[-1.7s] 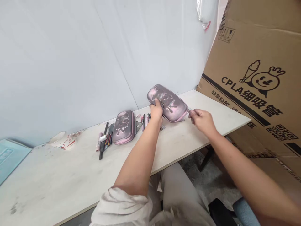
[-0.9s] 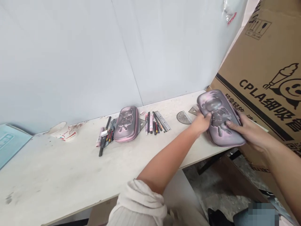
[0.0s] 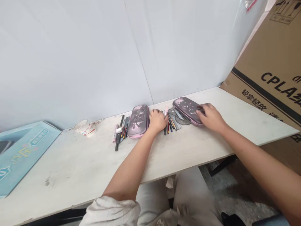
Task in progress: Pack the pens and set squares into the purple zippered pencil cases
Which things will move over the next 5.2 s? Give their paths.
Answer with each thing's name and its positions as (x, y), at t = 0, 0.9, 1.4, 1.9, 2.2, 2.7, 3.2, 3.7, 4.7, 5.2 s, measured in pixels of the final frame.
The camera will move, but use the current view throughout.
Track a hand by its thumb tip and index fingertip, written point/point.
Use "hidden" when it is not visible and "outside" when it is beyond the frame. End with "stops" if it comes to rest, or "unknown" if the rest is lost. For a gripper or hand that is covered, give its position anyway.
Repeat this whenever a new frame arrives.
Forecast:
bunch of assorted pens: (170, 124) (167, 120) (163, 115) (167, 116) (167, 116) (172, 120) stops
slim pale pink pen: (159, 121) (159, 121) (156, 118) (162, 120) (163, 122) (160, 122) (165, 123) (164, 122) (166, 122) (175, 117)
left hand: (167, 115)/(165, 115) (154, 98)/(157, 102) (158, 117)/(161, 114) (163, 122)/(165, 121) (164, 126)/(165, 124) (162, 124)/(160, 128) (161, 125)/(162, 125) (160, 124)/(160, 123) (159, 124)/(159, 132) (158, 118)/(159, 117)
right hand: (196, 111)/(196, 107) (168, 129)/(176, 131) (160, 128)/(162, 128) (167, 126)/(171, 123) (170, 127)/(171, 126) (172, 118)/(171, 120) (173, 121)/(173, 120) (174, 121)/(173, 120) (178, 119)/(176, 118) (182, 117)/(178, 115)

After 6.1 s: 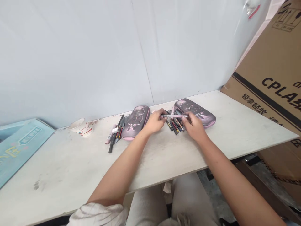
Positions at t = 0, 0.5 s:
slim pale pink pen: (175, 116) (182, 121)
left hand: (166, 118)/(168, 118) (179, 113)/(176, 113)
right hand: (182, 117)/(181, 119) (184, 121)/(188, 125)

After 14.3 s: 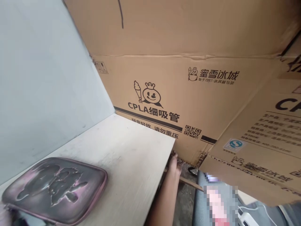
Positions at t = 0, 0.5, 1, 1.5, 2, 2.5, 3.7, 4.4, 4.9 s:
large flattened cardboard box: (193, 94) (195, 94) (195, 91) (194, 90) (200, 98) (196, 100) (195, 98) (196, 95) (197, 96)
left hand: (178, 154)/(177, 151) (175, 153)/(176, 154) (175, 154)/(175, 154) (177, 155)/(177, 154) (187, 164)/(186, 164) (186, 157)/(187, 160) (184, 160)/(185, 162) (184, 163)/(184, 164) (183, 166)/(182, 166)

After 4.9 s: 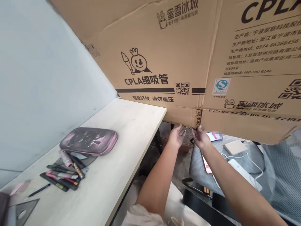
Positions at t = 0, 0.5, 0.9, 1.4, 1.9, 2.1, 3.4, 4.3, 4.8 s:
large flattened cardboard box: (186, 56) (189, 58) (189, 56) (189, 57) (188, 57) (188, 58) (181, 54) (181, 51) (178, 51)
left hand: (181, 126)/(180, 125) (152, 140)/(156, 140) (152, 141)/(156, 139) (151, 138)/(158, 139) (151, 137)/(160, 140) (150, 135)/(160, 139) (151, 137)/(160, 140) (160, 131)/(165, 135) (184, 119)/(181, 120)
right hand: (199, 125)/(199, 126) (200, 125)/(198, 126) (200, 124)/(199, 125) (199, 125)/(199, 124) (199, 125)/(199, 124) (198, 125)/(198, 125) (187, 125)/(188, 125) (188, 123)/(187, 124) (185, 127)/(186, 125)

